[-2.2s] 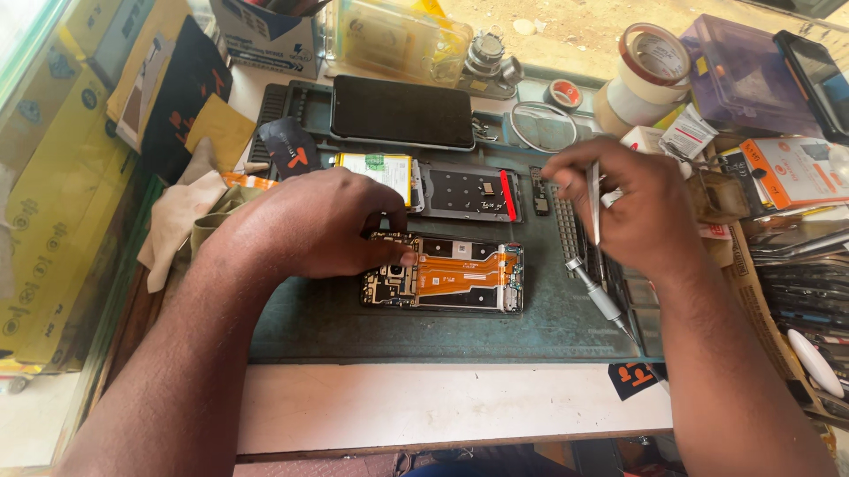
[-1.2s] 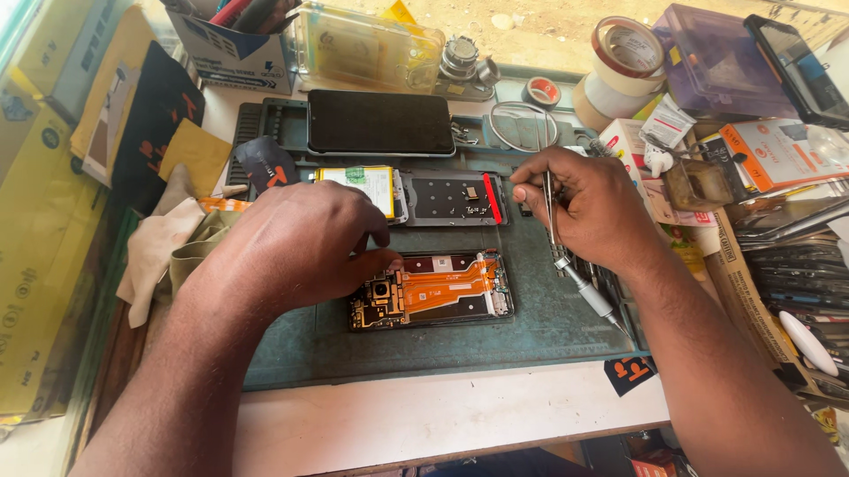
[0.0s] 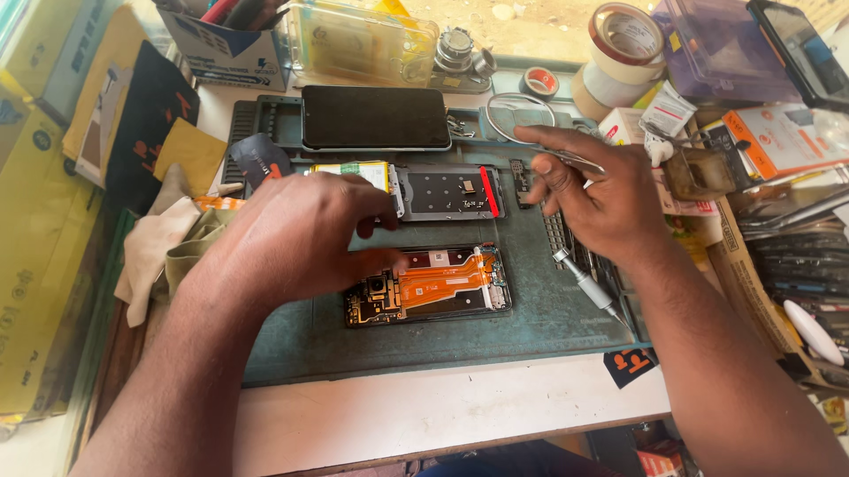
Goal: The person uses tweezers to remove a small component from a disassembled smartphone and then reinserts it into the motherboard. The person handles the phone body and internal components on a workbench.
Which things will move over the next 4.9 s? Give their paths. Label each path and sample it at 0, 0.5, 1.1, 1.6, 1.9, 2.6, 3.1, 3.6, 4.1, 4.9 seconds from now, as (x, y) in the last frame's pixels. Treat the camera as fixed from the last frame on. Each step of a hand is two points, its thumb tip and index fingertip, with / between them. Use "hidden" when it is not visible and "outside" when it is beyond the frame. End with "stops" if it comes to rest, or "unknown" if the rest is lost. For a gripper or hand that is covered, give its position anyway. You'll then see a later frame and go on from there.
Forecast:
metal tweezers: (562, 155) (571, 159) (541, 205) (552, 257) (548, 265) (548, 293) stops
opened phone body with orange flex cables: (427, 285) (427, 285) (427, 285) (430, 282) (424, 281) (445, 271) (438, 269) (450, 275) (461, 270) (455, 264)
left hand: (401, 267)/(389, 223) (402, 330)/(394, 246) (407, 349)/(419, 235) (403, 341)/(420, 251) (387, 335)/(413, 256) (389, 322)/(424, 239) (422, 348)/(433, 234) (447, 291)/(443, 231) (432, 238)/(431, 221) (452, 329)/(476, 200)
right hand: (532, 164)/(516, 138) (526, 175)/(540, 189) (516, 229)/(516, 217) (522, 275)/(513, 230) (516, 284)/(512, 239) (516, 269)/(495, 223) (497, 266)/(484, 222) (501, 261)/(485, 203) (535, 209)/(510, 194) (528, 209)/(506, 199)

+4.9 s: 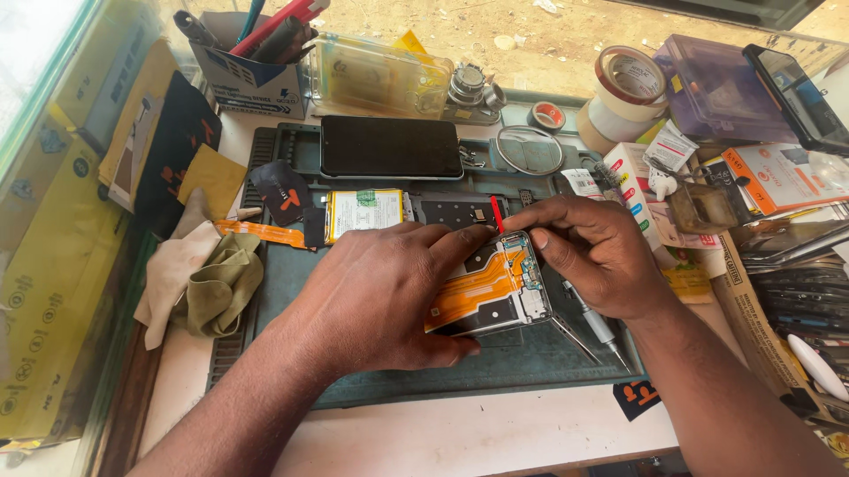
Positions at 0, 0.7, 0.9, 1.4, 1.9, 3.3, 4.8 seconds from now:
metal tweezers: (564, 329) (564, 329) (564, 329) (564, 329) (564, 329) (564, 329) (617, 200)
opened phone body with orange flex cables: (467, 291) (446, 291) (443, 290) (442, 290) (440, 295) (441, 292) (434, 287)
left hand: (460, 356)/(485, 228) (438, 347)/(478, 231) (439, 344)/(476, 232) (432, 344)/(471, 236) (429, 355)/(471, 239) (429, 355)/(465, 244) (420, 343)/(490, 245)
right hand: (535, 238)/(513, 227) (515, 243)/(507, 238) (512, 242)/(508, 239) (509, 243)/(501, 241) (502, 254)/(497, 250) (504, 253)/(493, 247) (569, 216)/(564, 192)

